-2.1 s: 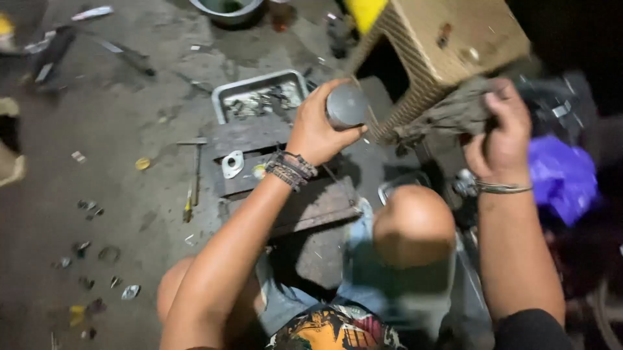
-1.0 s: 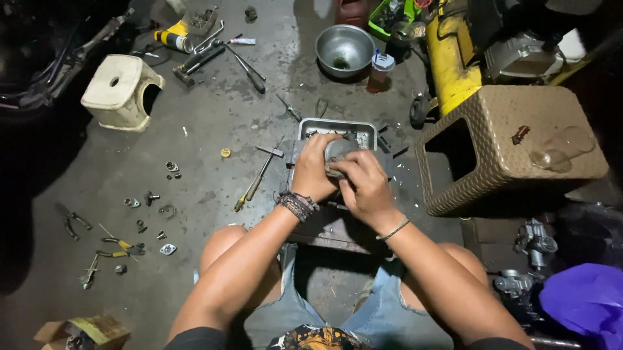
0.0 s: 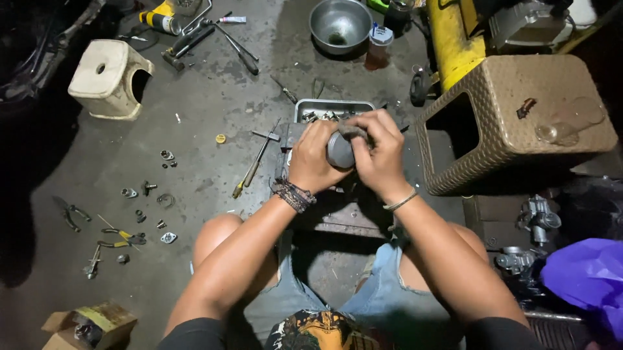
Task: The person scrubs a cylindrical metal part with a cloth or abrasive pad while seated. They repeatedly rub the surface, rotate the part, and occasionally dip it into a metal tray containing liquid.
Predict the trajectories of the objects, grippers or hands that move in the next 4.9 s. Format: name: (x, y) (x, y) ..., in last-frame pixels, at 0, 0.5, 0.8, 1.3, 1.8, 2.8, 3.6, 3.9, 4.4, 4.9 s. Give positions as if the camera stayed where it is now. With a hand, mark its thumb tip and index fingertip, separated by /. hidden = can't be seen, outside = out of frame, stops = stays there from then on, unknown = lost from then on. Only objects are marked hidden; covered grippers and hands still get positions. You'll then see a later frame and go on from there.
grey cylindrical metal piston: (341, 151) (336, 146) (327, 138) (317, 137) (311, 124) hidden hidden (308, 121) (283, 112) hidden
dirty grey-brown rag: (354, 134) (367, 129) (359, 141) (333, 130) (325, 123) (317, 138) (313, 144) (324, 121) (304, 122) (310, 146)
left hand: (354, 158)/(340, 130) (347, 159)/(338, 124) (340, 153)/(328, 117) (323, 134)/(318, 112) (322, 125)/(313, 107) (315, 132)/(316, 114) (318, 128)/(313, 112) (317, 121)/(310, 105) (293, 111)/(284, 94) (334, 137)/(325, 116)
right hand: (357, 131)/(347, 123) (379, 123)/(374, 112) (364, 139)/(354, 131) (302, 189)/(312, 143) (295, 189)/(304, 140) (302, 181)/(320, 120) (299, 179)/(310, 122) (296, 194)/(307, 133) (291, 199)/(287, 155) (310, 171)/(315, 110)

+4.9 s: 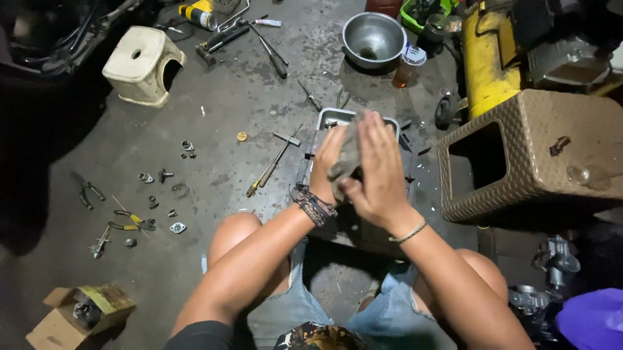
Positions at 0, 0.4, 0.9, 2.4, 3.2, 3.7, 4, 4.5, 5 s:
grey cylindrical metal piston: hidden hidden hidden (354, 152) hidden hidden hidden hidden (390, 159)
dirty grey-brown rag: (347, 157) (357, 156) (353, 153) (419, 147) (338, 155) (371, 140) (372, 128) (367, 137) (408, 136)
left hand: (365, 151)/(358, 129) (357, 167)/(356, 136) (361, 152)/(357, 130) (368, 174)/(359, 130) (359, 144)/(356, 122) (391, 140)/(376, 108) (381, 146)/(362, 94) (363, 159)/(362, 105) (376, 169)/(394, 135)
right hand: (343, 184)/(357, 122) (348, 176)/(365, 120) (339, 185)/(362, 126) (454, 121)/(460, 114) (325, 195)/(340, 131) (364, 177)/(386, 120) (341, 198)/(366, 130) (360, 184)/(380, 118) (419, 143)/(400, 114)

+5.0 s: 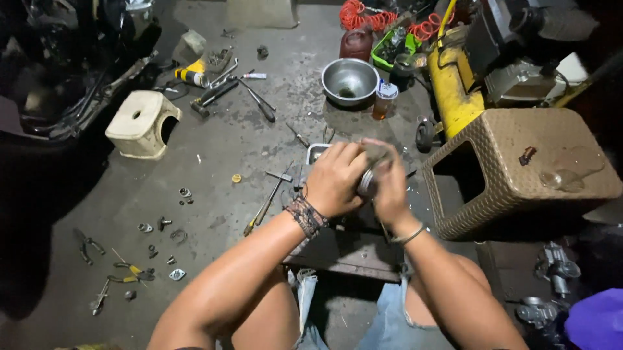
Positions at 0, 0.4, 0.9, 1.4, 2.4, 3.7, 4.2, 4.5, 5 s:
grey cylindrical metal piston: (366, 182) (329, 139) (363, 183) (342, 159) (344, 169) (339, 159) (338, 165) (348, 172) (354, 176)
dirty grey-brown rag: (376, 159) (400, 174) (366, 213) (361, 192) (351, 147) (360, 148) (354, 145) (382, 183) (387, 196)
left hand: (355, 193)/(365, 160) (346, 154)/(328, 121) (353, 193)/(365, 165) (353, 175)/(344, 151) (342, 172)/(341, 158) (349, 171)/(344, 142) (352, 173)/(345, 145) (365, 189)/(359, 149) (370, 189)/(363, 146)
right hand: (385, 164)/(367, 142) (437, 136)/(415, 139) (380, 159)/(385, 134) (338, 197)/(345, 155) (335, 193)/(355, 151) (343, 199)/(345, 164) (357, 186)/(346, 164) (401, 163)/(403, 140) (419, 147)/(416, 135)

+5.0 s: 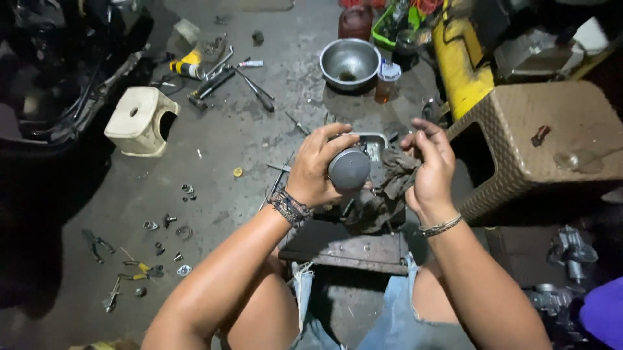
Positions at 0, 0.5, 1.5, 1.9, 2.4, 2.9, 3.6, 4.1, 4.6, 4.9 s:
grey cylindrical metal piston: (349, 169) (353, 169) (340, 160) (344, 164) (346, 172) (350, 178) (342, 165) (347, 172) (344, 172) (338, 167)
dirty grey-brown rag: (387, 187) (382, 185) (352, 199) (351, 211) (356, 207) (352, 219) (349, 163) (369, 180) (351, 153) (345, 153)
left hand: (367, 181)/(357, 137) (366, 192)/(356, 149) (348, 175)/(346, 144) (350, 185)/(351, 148) (364, 194)/(352, 153) (362, 198)/(352, 158) (344, 190)/(347, 149) (351, 194)/(353, 150) (351, 193)/(344, 155) (351, 185)/(345, 145)
right hand: (420, 133)/(417, 121) (393, 144)/(390, 135) (344, 171)/(337, 167) (347, 174)/(338, 171) (357, 164)/(353, 148) (365, 165)/(355, 153) (339, 187)/(330, 179) (378, 151)/(370, 143) (358, 161)/(348, 154) (349, 168)/(337, 164)

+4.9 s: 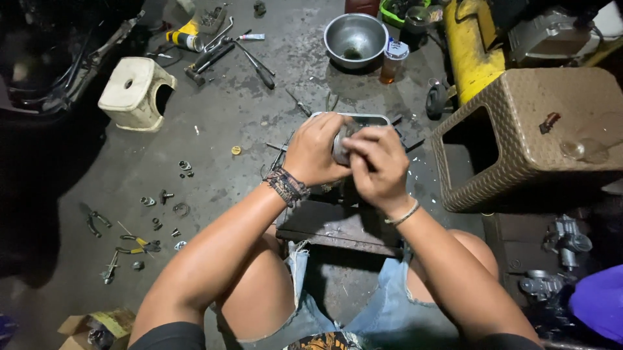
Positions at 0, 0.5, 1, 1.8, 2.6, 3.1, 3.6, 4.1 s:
dirty grey-brown rag: (351, 130) (361, 127) (382, 157) (357, 134) (349, 149) (353, 190) (356, 191) (357, 150)
left hand: (355, 165)/(351, 123) (361, 168)/(352, 127) (373, 171)/(364, 127) (350, 157)/(350, 117) (351, 151)/(347, 114) (356, 166)/(354, 124) (358, 164)/(352, 122) (354, 169)/(352, 132)
right hand: (355, 147)/(343, 142) (368, 136)/(356, 131) (395, 122)/(389, 115) (361, 153)/(347, 147) (351, 162)/(339, 157) (361, 153)/(349, 146) (359, 155)/(348, 148) (348, 166)/(337, 161)

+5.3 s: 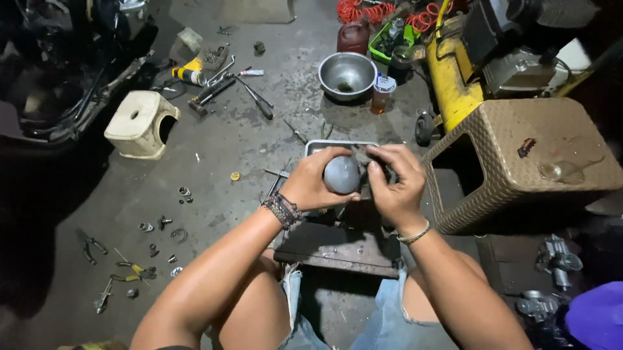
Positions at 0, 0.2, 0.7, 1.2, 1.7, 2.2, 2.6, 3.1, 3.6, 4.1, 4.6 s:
grey cylindrical metal piston: (342, 175) (335, 170) (339, 188) (335, 172) (342, 182) (337, 173) (338, 167) (336, 160) (333, 164) (342, 177) (337, 169)
dirty grey-brown rag: (366, 175) (345, 164) (345, 215) (339, 167) (358, 218) (350, 162) (337, 219) (373, 189) (347, 214) (374, 205) (330, 235)
left hand: (354, 196)/(351, 153) (344, 189)/(343, 154) (345, 205)/(339, 172) (336, 195)/(338, 158) (344, 202)/(346, 162) (350, 189)/(346, 154) (350, 177)/(341, 148) (360, 177)/(337, 135) (350, 180)/(338, 145) (363, 190)/(352, 153) (348, 183)/(342, 151)
right hand: (373, 159)/(366, 151) (341, 184)/(333, 176) (348, 170)/(338, 167) (334, 187)/(325, 184) (362, 153)/(351, 151) (349, 179)/(337, 174) (340, 187)/(331, 184) (387, 153)/(380, 149) (352, 173)/(341, 171) (393, 147)/(385, 145) (335, 197)/(324, 193)

